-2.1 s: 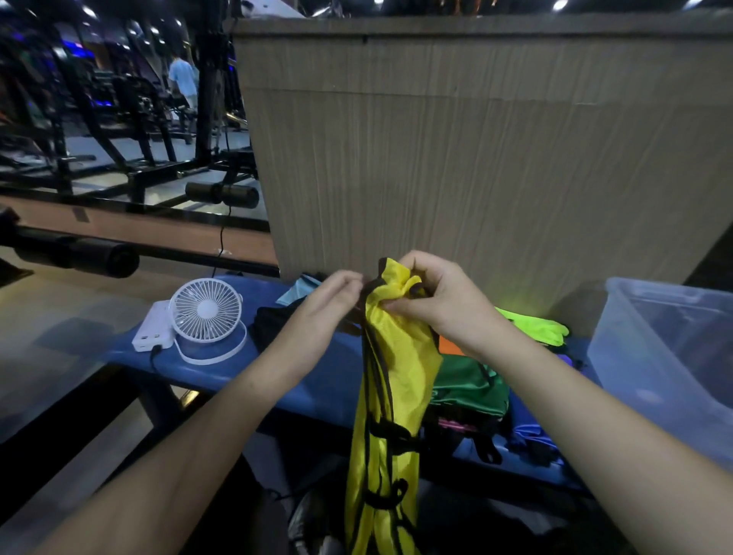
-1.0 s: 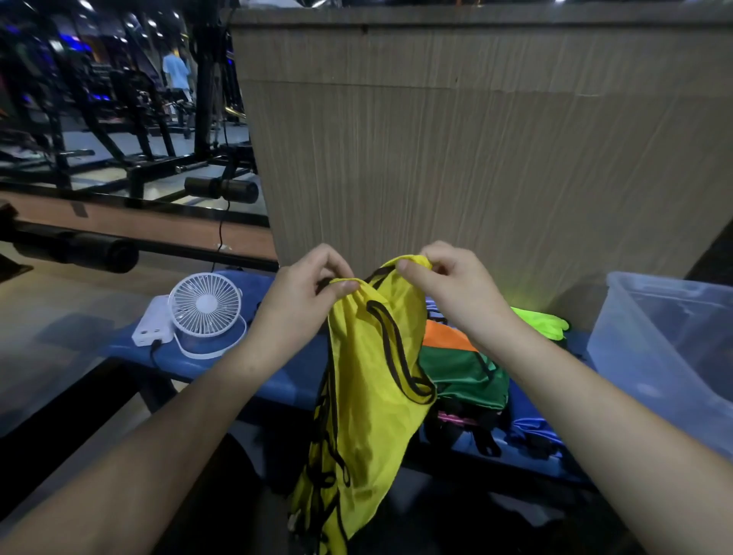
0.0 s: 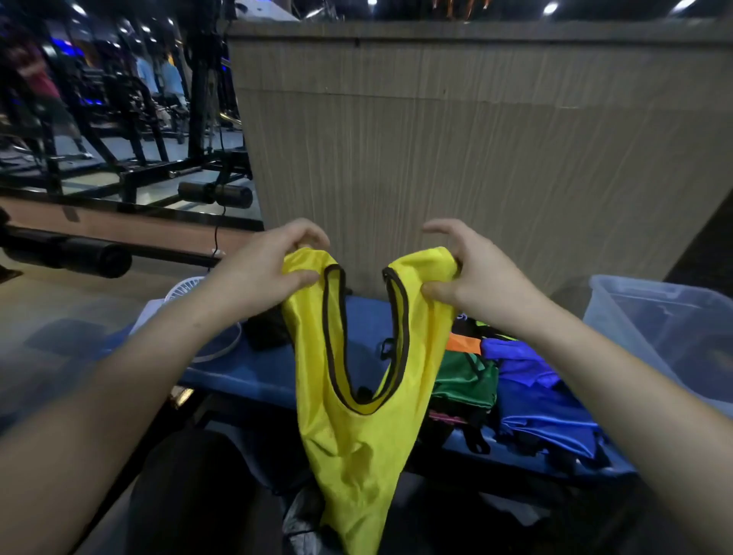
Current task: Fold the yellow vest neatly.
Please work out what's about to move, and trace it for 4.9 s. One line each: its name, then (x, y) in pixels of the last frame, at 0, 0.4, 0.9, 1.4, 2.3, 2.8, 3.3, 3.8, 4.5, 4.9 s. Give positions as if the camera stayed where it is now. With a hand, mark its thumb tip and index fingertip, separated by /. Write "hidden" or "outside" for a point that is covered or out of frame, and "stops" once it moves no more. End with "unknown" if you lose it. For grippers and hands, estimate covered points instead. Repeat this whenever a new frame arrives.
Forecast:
yellow vest with black trim: (361, 429) (381, 409) (433, 392) (451, 397) (451, 417) (447, 409) (443, 411) (448, 419) (464, 418) (448, 420)
left hand: (319, 276)/(329, 246) (308, 252)/(303, 256) (328, 121)/(323, 141) (333, 103)/(331, 117) (465, 224)/(439, 248) (492, 233)/(457, 268) (444, 301)/(470, 288) (428, 279)/(461, 277) (414, 291)/(439, 268) (453, 304)/(448, 293)
right hand: (429, 288)/(417, 239) (475, 259)/(502, 275) (654, 127)/(684, 160) (648, 166)/(643, 190) (525, 256)/(498, 249) (477, 260)/(462, 275) (466, 292)/(450, 281) (459, 304)/(476, 295) (462, 289)/(484, 292) (441, 286)/(457, 283)

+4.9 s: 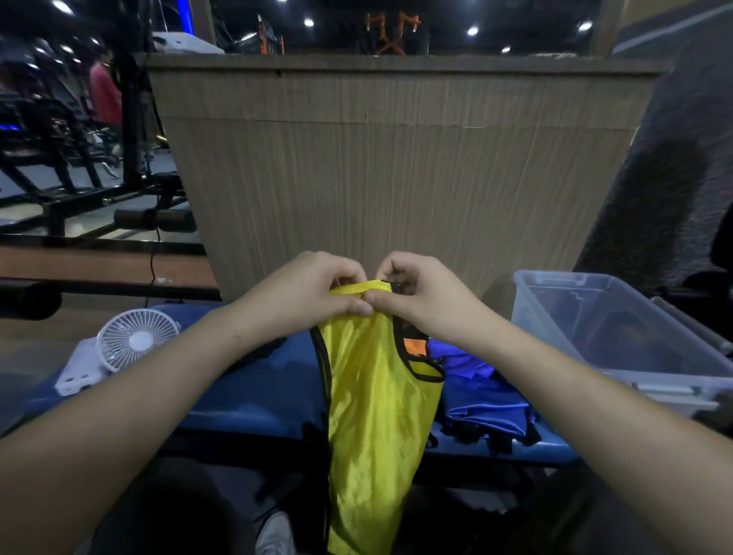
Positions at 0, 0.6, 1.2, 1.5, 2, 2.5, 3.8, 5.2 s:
yellow vest with black trim: (378, 418) (351, 407) (368, 389) (360, 390) (359, 379) (358, 387) (347, 397) (326, 414)
left hand: (375, 311)/(369, 302) (327, 272)/(330, 273) (313, 247)/(314, 246) (308, 242)/(311, 242) (317, 225)/(318, 224) (321, 221)/(323, 218) (324, 250)/(334, 244) (309, 283)/(326, 295)
right hand: (364, 296)/(378, 291) (391, 378)/(417, 368) (403, 366)/(409, 347) (399, 348)/(408, 346) (408, 339)/(422, 347) (407, 364)/(392, 327) (402, 420)/(434, 401) (385, 445)/(402, 430)

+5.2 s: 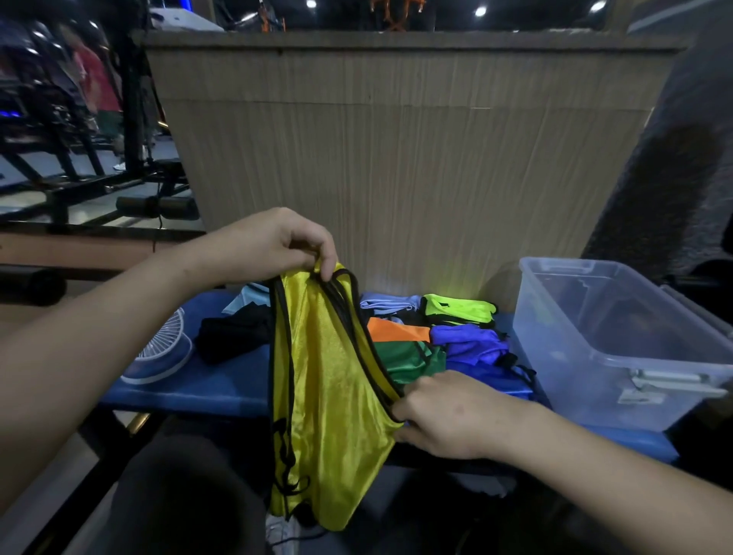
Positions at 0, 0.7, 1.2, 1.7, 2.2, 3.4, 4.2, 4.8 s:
yellow vest with black trim: (330, 398) (355, 406) (351, 414) (381, 404) (368, 377) (386, 257) (373, 289) (372, 297)
left hand: (312, 266)/(329, 278) (304, 252)/(323, 254) (318, 273)/(337, 275) (313, 262)/(323, 267) (326, 230)/(333, 228) (379, 98)/(383, 96) (337, 198)/(346, 194) (337, 221)/(342, 219)
right hand: (388, 429)/(405, 415) (403, 412)/(404, 373) (420, 413)/(423, 405) (415, 363)/(446, 361) (431, 338)/(446, 343) (443, 193)/(441, 191) (418, 269)/(417, 262) (420, 267)/(419, 260)

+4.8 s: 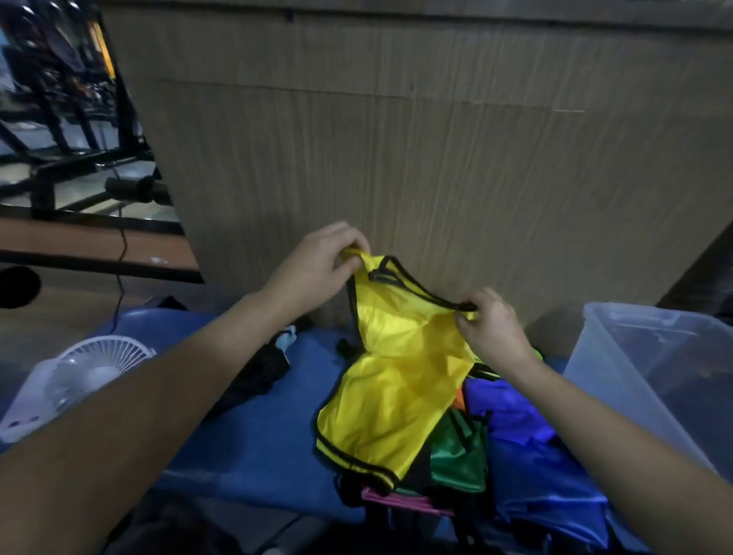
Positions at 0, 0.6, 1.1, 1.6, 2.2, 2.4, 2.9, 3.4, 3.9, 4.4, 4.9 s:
yellow vest with black trim: (399, 364) (395, 394) (389, 399) (391, 403) (399, 398) (400, 392) (398, 376) (439, 314) (492, 395) (433, 370) (425, 409)
left hand: (357, 263)/(365, 261) (362, 322)/(370, 318) (346, 478)/(349, 459) (403, 327)/(411, 312) (389, 331)/(388, 324) (386, 330)/(374, 322) (375, 301)/(376, 292) (371, 239)/(378, 225) (418, 253)/(424, 235) (402, 310)/(404, 302) (366, 386)/(377, 373)
right hand: (461, 319)/(459, 307) (467, 363)/(458, 348) (453, 404)/(443, 398) (453, 356)/(459, 342) (455, 338)/(460, 339) (455, 331)/(460, 333) (458, 317)/(464, 321) (534, 265)/(534, 262) (622, 249)/(622, 256) (507, 326)/(504, 329) (499, 407)/(489, 396)

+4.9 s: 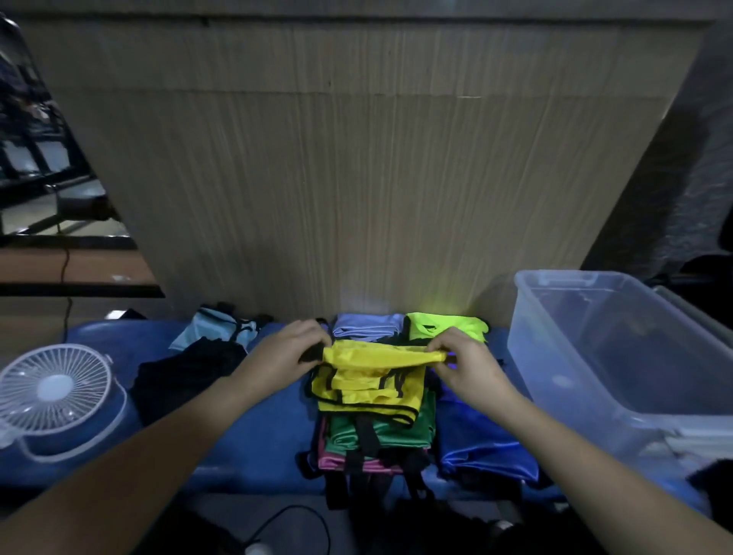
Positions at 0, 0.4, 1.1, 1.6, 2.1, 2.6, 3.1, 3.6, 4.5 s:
yellow vest with black trim: (373, 378) (374, 350) (377, 380) (377, 387) (384, 369) (406, 379) (389, 352) (403, 320) (378, 362)
left hand: (319, 364)/(327, 350) (331, 297)/(336, 290) (323, 387)/(328, 382) (370, 372)/(371, 355) (375, 345)/(376, 338) (393, 330)/(403, 325) (383, 306)/(386, 315) (379, 280)/(408, 290) (351, 327)/(357, 305)
right hand: (439, 367)/(429, 359) (435, 302)/(429, 298) (437, 397)/(417, 392) (410, 372)/(413, 351) (410, 322)/(414, 313) (409, 292)/(401, 273) (408, 291)/(424, 288) (395, 293)/(397, 283) (411, 315)/(401, 301)

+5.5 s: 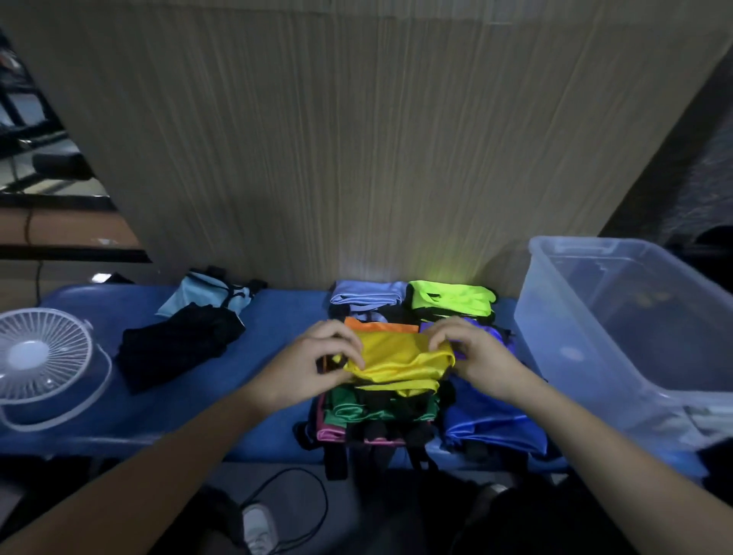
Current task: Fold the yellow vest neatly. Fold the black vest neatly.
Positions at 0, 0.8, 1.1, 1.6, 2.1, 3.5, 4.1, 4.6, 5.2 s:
yellow vest with black trim: (395, 360) (388, 379) (385, 356) (376, 313) (368, 323) (377, 327) stops
black vest: (178, 344) (178, 344) (178, 344) (178, 344) (178, 344) (176, 342) (158, 364) (185, 394) (240, 386)
left hand: (353, 372)/(363, 368) (364, 381)/(351, 355) (358, 347)/(348, 330) (355, 297)/(346, 284) (352, 336)/(365, 323) (185, 366)/(165, 330) (175, 343)/(157, 341) (222, 305)/(197, 280) (254, 284)/(273, 270)
right hand: (446, 366)/(428, 353) (411, 391)/(411, 337) (414, 364)/(415, 318) (402, 310)/(407, 285) (391, 336)/(381, 311) (191, 358)/(188, 315) (192, 320)/(185, 312) (245, 264)/(235, 259) (333, 352)/(328, 296)

